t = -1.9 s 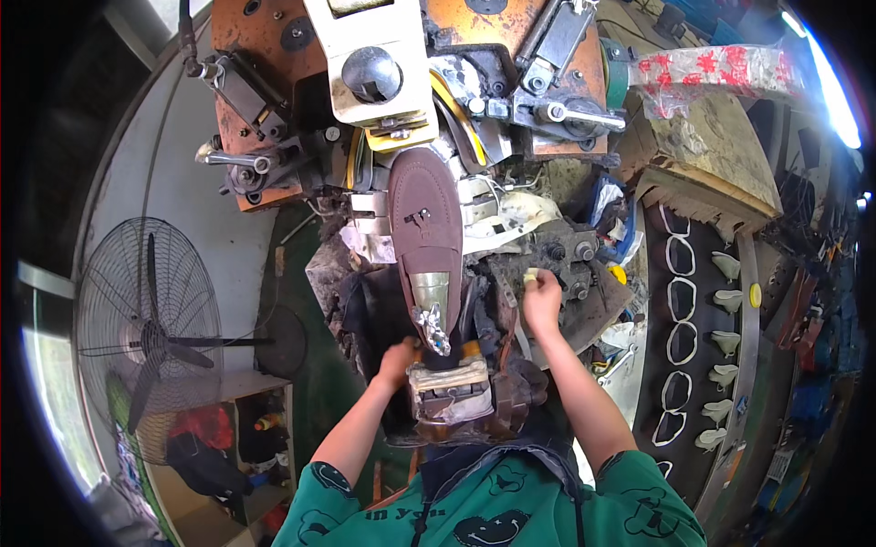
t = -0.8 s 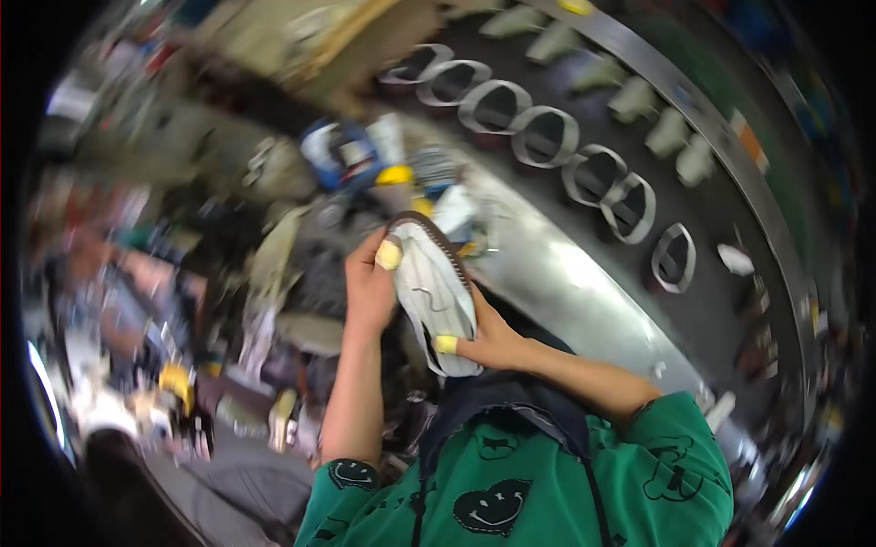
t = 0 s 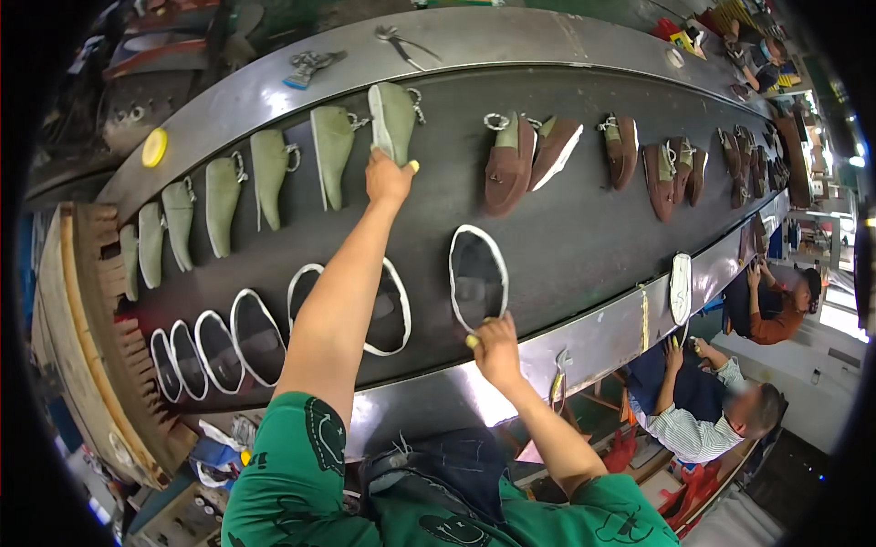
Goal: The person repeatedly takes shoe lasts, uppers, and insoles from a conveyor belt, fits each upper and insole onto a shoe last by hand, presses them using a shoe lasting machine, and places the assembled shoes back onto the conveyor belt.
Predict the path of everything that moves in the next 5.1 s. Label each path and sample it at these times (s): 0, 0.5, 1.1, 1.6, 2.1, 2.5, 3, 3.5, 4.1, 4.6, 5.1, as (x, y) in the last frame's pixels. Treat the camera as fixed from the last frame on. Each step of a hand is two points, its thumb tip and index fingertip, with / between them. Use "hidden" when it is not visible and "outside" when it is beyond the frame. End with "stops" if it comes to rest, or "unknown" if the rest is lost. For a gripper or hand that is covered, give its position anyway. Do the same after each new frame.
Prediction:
green shoe last: (393, 120) (376, 285) (323, 490) outside outside outside outside outside outside outside hidden
brown loafer upper with white edge: (479, 278) (384, 365) (278, 468) outside outside outside outside outside outside outside hidden
left hand: (406, 163)/(376, 146) (350, 313)/(351, 292) (231, 472)/(227, 463) outside outside outside outside outside (412, 539)/(404, 541) outside outside
right hand: (476, 339)/(479, 333) (453, 318)/(451, 316) (344, 434)/(334, 434) outside outside outside outside outside outside outside outside

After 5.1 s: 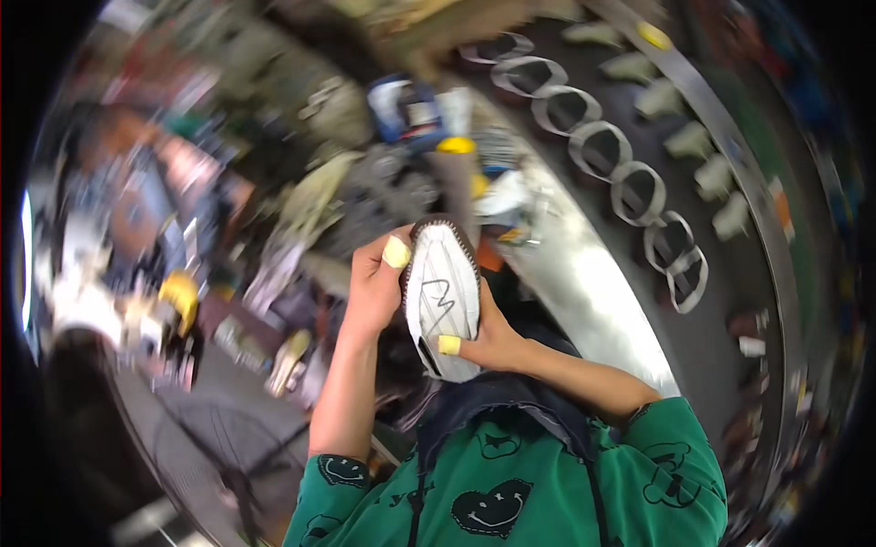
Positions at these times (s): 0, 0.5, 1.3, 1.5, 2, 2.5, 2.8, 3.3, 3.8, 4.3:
brown loafer on a green last: (442, 297) (701, 288) (735, 332) stops
green shoe last: (731, 216) (731, 216) (708, 253) (699, 250) (703, 284) (600, 244) (526, 214) (385, 312) (266, 356) (244, 341)
brown loafer upper with white edge: (687, 280) (687, 280) (713, 303) (734, 311) (696, 243) (581, 185) (508, 156) (328, 270) (233, 322) (219, 295)
left hand: (406, 238)/(423, 230) (712, 266)/(709, 252) (681, 258)/(689, 238) (674, 254)/(676, 235) (664, 212)/(662, 212) (540, 122)/(539, 123) (448, 81)/(446, 82) (276, 221)/(272, 245) (189, 319)/(201, 303) (213, 312)/(227, 308)
right hand: (440, 344)/(450, 272) (668, 327)/(671, 328) (674, 325)/(676, 318) (696, 335)/(702, 324) (714, 278)/(706, 269) (614, 242)/(603, 237) (544, 153)/(533, 160) (361, 222)/(368, 224) (259, 277)/(262, 280) (255, 264)/(256, 275)

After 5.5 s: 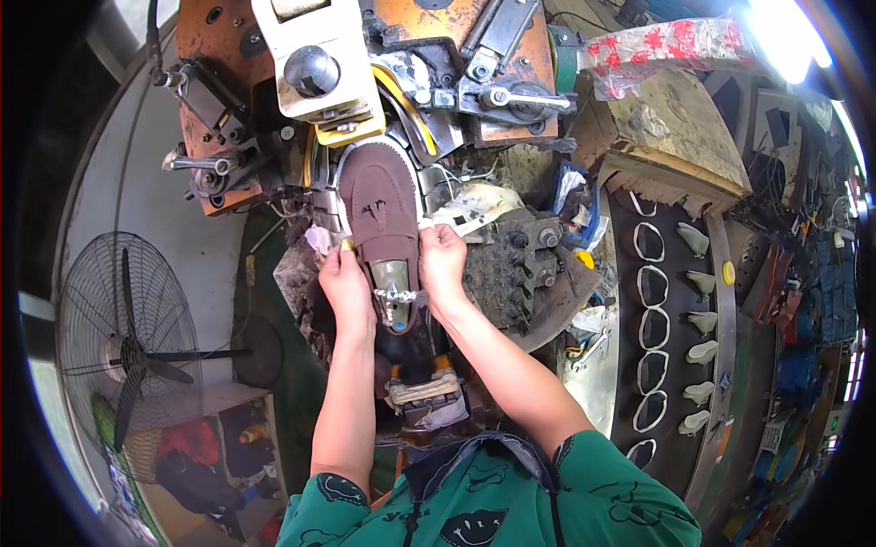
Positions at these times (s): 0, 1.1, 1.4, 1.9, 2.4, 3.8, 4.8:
green shoe last: hidden hidden (421, 508) (687, 412) (685, 485) (702, 485) hidden
brown loafer upper with white edge: hidden hidden (394, 436) (683, 401) (685, 479) (694, 481) hidden
green shoe last: (695, 423) (695, 423) (695, 423) (695, 423) (695, 423) (636, 412) (474, 337)
brown loafer upper with white edge: (639, 455) (639, 455) (639, 455) (639, 455) (629, 480) (658, 370) (438, 261)
left hand: (345, 241)/(357, 237) (368, 406)/(363, 387) (369, 379)/(346, 366) (651, 384)/(651, 374) (666, 466)/(665, 463) (686, 320)/(683, 323) (368, 233)/(381, 231)
right hand: (423, 226)/(417, 234) (530, 294)/(532, 295) (503, 324)/(499, 315) (613, 410)/(628, 401) (607, 479)/(611, 483) (654, 400)/(645, 395) (484, 245)/(480, 254)

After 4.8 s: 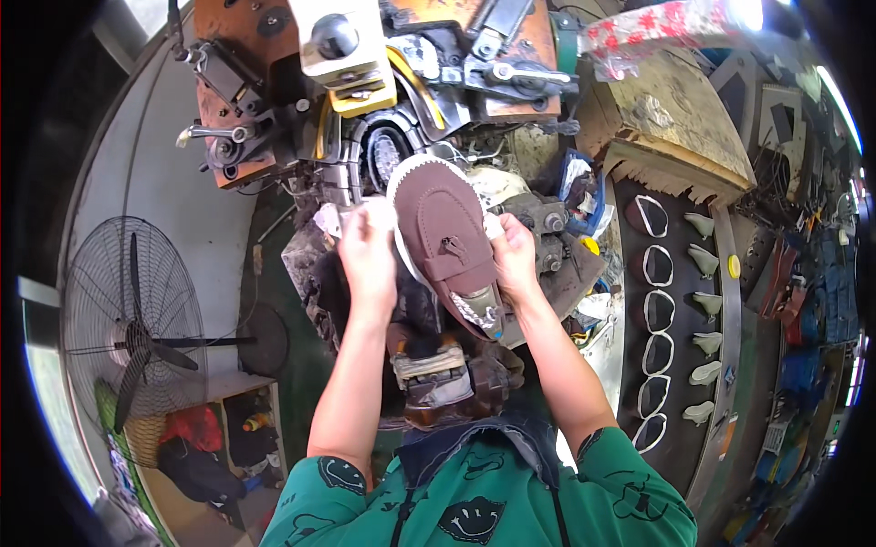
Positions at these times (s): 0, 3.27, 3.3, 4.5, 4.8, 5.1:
green shoe last: hidden (512, 360) (536, 355) (666, 473) stops
brown loafer upper with white edge: hidden (520, 349) (547, 347) (661, 482) stops
green shoe last: (478, 309) (394, 255) (394, 255) hidden hidden hidden
brown loafer upper with white edge: (442, 232) (411, 215) (411, 215) hidden hidden hidden
green shoe last: (698, 412) hidden hidden (681, 448) (663, 446) (681, 437)
brown loafer upper with white edge: (650, 432) hidden hidden (626, 469) (647, 481) (676, 459)
left hand: (374, 205)/(387, 204) (486, 268)/(499, 274) (524, 265)/(528, 273) (661, 441)/(673, 430) (644, 429)/(656, 422) (670, 418)/(671, 414)
right hand: (488, 220)/(484, 229) (505, 417)/(499, 344) (518, 408)/(516, 338) (602, 473)/(602, 471) (622, 485)/(628, 480) (670, 482)/(667, 480)

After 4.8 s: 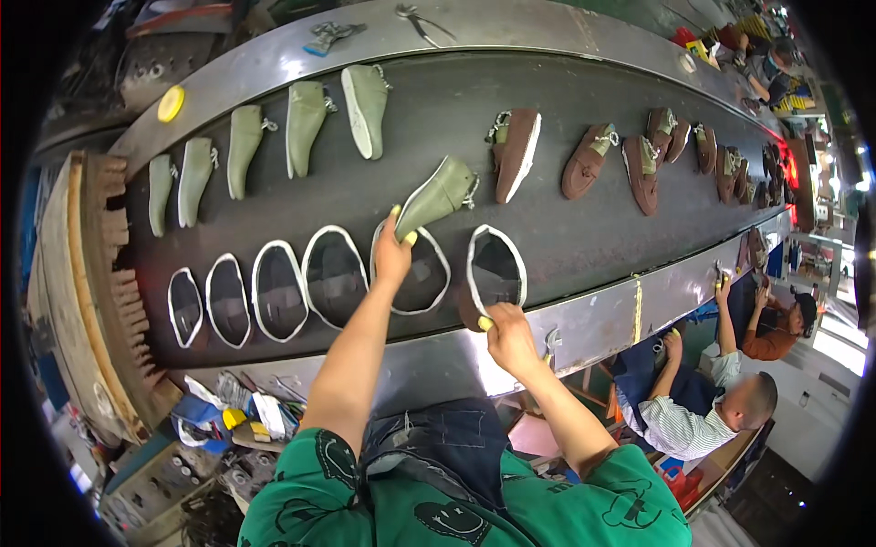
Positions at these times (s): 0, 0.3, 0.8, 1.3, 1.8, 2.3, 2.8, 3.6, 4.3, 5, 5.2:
green shoe last: (437, 196) (375, 279) (309, 482) outside stops
brown loafer upper with white edge: (493, 276) (411, 350) (268, 451) outside outside stops
left hand: (409, 236)/(395, 210) (353, 294)/(352, 265) (224, 442)/(228, 432) outside outside outside outside outside outside outside outside
right hand: (494, 326)/(486, 314) (483, 302)/(480, 301) (340, 390)/(330, 388) (278, 537)/(283, 537) outside stops

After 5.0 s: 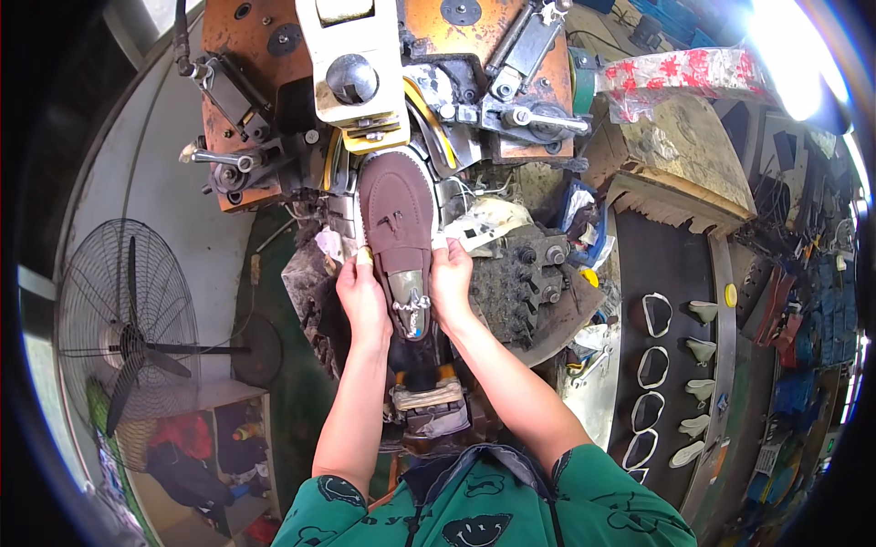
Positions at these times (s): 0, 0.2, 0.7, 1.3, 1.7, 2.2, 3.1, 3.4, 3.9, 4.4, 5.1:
green shoe last: hidden hidden hidden hidden (484, 444) (635, 444) (659, 503) (659, 503) (659, 503) hidden hidden
brown loafer upper with white edge: hidden hidden hidden hidden (476, 447) (651, 443) (652, 512) (652, 512) (652, 512) (652, 512) hidden
green shoe last: (688, 453) (688, 453) (688, 453) (688, 453) (688, 453) (688, 453) (681, 483) (683, 499) (677, 443) (573, 409) (395, 296)
brown loafer upper with white edge: (635, 477) (635, 477) (635, 477) (635, 477) (635, 477) (635, 477) (654, 515) (705, 483) (707, 412) (532, 317) (392, 215)
left hand: (361, 248)/(374, 243) (361, 249)/(372, 243) (363, 251)/(373, 247) (378, 406)/(378, 389) (418, 341)/(444, 337) (666, 426)/(663, 423) (655, 466)/(662, 457) (664, 458)/(666, 455) (679, 351)/(675, 352) (495, 205)/(516, 221) (354, 236)/(362, 236)
right hand: (437, 241)/(428, 233) (436, 235)/(427, 232) (443, 240)/(434, 239) (494, 284)/(487, 291) (511, 433)/(491, 393) (617, 453)/(627, 444) (632, 511)/(634, 511) (664, 506)/(662, 501) (647, 426)/(634, 417) (552, 312)/(541, 316) (434, 230)/(418, 237)

